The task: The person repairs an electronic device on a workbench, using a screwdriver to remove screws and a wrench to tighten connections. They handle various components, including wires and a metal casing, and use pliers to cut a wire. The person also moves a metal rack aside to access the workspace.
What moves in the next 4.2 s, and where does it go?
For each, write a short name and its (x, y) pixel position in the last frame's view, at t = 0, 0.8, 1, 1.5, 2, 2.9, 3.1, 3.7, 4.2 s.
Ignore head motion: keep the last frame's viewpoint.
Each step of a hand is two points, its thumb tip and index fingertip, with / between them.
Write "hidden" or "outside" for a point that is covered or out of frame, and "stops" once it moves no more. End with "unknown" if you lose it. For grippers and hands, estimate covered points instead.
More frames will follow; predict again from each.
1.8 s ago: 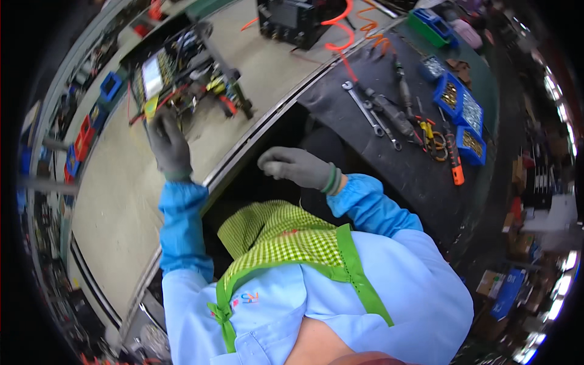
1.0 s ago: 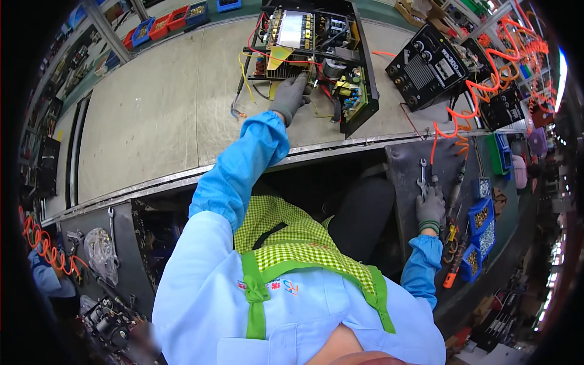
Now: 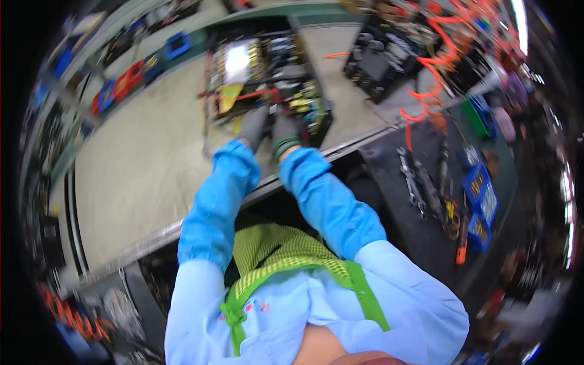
left hand: (265, 107)/(272, 116) (259, 120)/(266, 107) (257, 120)/(261, 113) (264, 106)/(265, 115) (281, 99)/(283, 112) (280, 102)/(278, 106) (280, 103)/(275, 103) (277, 99)/(275, 107) (278, 100)/(277, 101)
right hand: (276, 104)/(270, 115) (263, 106)/(262, 103) (259, 108)/(256, 108) (275, 105)/(268, 109) (288, 104)/(279, 107) (289, 98)/(274, 104) stops

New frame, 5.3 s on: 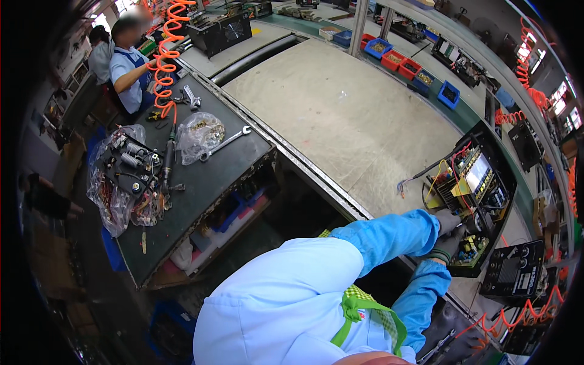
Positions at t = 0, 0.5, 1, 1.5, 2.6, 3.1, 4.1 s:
left hand: (458, 219)/(454, 225) (458, 219)/(453, 226) (458, 220)/(454, 227) (457, 219)/(453, 228) (457, 218)/(453, 224) (460, 220)/(453, 220) (446, 234)/(444, 233)

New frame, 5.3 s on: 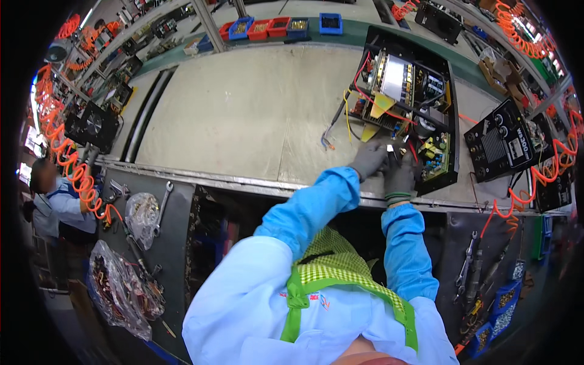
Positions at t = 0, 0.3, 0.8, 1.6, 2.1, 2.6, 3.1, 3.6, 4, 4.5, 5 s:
small flat metal connector strip: (391, 150) (379, 169) (369, 163) (363, 195) (363, 195) (369, 175) (376, 177) stops
small brass bolt: hidden hidden (363, 161) hidden hidden hidden hidden hidden (300, 166) hidden hidden
left hand: (385, 144)/(388, 150) (364, 151)/(370, 150) (361, 159)/(369, 156) (363, 198)/(365, 200) (368, 184)/(366, 182) (366, 175)/(371, 170) (359, 152)/(359, 151) (363, 134)/(362, 140) (302, 156)/(310, 158) (126, 190)/(124, 189) (125, 146)/(118, 147)
right hand: (404, 154)/(398, 147) (399, 163)/(389, 159) (379, 164)/(375, 158) (365, 201)/(364, 193) (366, 196)/(367, 189) (380, 180)/(380, 175) (389, 169)/(387, 164) (376, 149)/(381, 145) (308, 178)/(300, 165) (447, 203)/(447, 194) (493, 278)/(495, 275)

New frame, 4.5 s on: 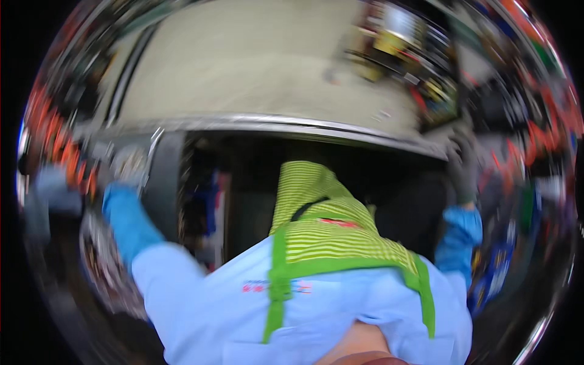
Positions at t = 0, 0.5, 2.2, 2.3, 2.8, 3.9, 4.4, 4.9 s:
orange-handled cutting pliers: hidden hidden (467, 266) (467, 266) hidden (389, 138) (378, 136) (380, 134)
small flat metal connector strip: (381, 115) (381, 115) (375, 110) (374, 99) (368, 97) (369, 109) (368, 117) (369, 118)
left hand: (109, 154)/(107, 154) (107, 102)/(100, 106) (365, 112)/(366, 106) (368, 108)/(364, 104) (371, 105)/(368, 110) (368, 116)/(363, 119) (368, 122)/(359, 121) (369, 123)/(361, 123)
right hand: (453, 147)/(451, 139) (491, 234)/(493, 231) (473, 257)/(479, 248) (476, 261)/(481, 257) (509, 266)/(512, 270) (379, 162)/(390, 144) (370, 162)/(380, 138) (376, 158)/(381, 150)

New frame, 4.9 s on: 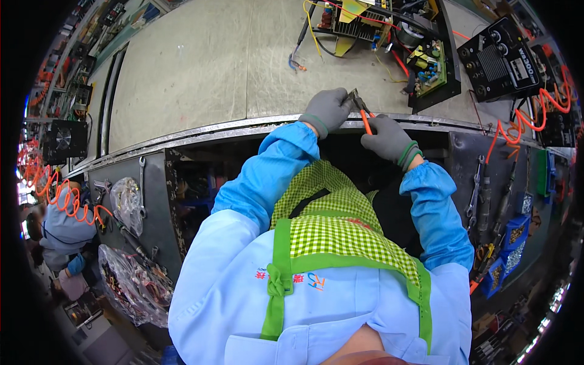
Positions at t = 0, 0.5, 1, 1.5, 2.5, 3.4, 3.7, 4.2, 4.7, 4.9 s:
orange-handled cutting pliers: (363, 113) (369, 116) (373, 113) (369, 120) (373, 121) (371, 109) (369, 94) (383, 88) (379, 115) (391, 118)
small flat metal connector strip: (350, 96) (356, 94) (347, 84) (357, 95) (359, 97) (356, 82) (335, 72) (142, 230) (220, 157) (275, 118)
left hand: (351, 102)/(343, 102) (353, 98)/(345, 100) (349, 88)/(346, 94) (355, 95)/(347, 98) (355, 104)/(351, 101) (346, 87)/(349, 93) (325, 81)/(332, 85) (146, 234)/(144, 234) (161, 217)/(152, 219) (278, 120)/(272, 107)
right hand: (364, 140)/(371, 129) (372, 129)/(368, 120) (370, 141)/(378, 116) (372, 146)/(377, 117) (373, 135)/(371, 131) (398, 120)/(378, 111) (373, 113)/(373, 105) (391, 110)/(392, 86) (379, 136)/(383, 108) (387, 146)/(398, 119)

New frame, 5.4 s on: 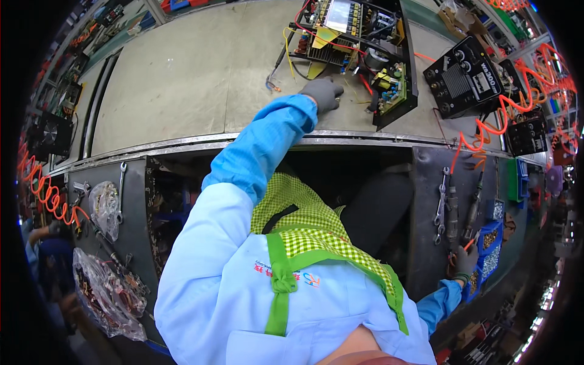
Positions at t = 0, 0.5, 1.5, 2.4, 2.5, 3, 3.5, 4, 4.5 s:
open welding machine chassis: (356, 46) (356, 46) (356, 46) (356, 46) (356, 46) (359, 34) (360, 32) (354, 34) (354, 35)
left hand: (336, 104)/(338, 93) (343, 95)/(342, 94) (104, 266)/(103, 264) (162, 110)/(157, 105) (220, 94)/(216, 79) (294, 80)/(282, 58) (289, 80)/(281, 64) (282, 80)/(272, 63) (283, 79)/(273, 63)
right hand: (461, 247)/(469, 243) (474, 232)/(481, 232) (402, 105)/(408, 97) (400, 116)/(416, 108) (399, 117)/(414, 108) (398, 120)/(412, 111) (407, 120)/(418, 114) (405, 125)/(416, 116) (409, 118)/(420, 109)

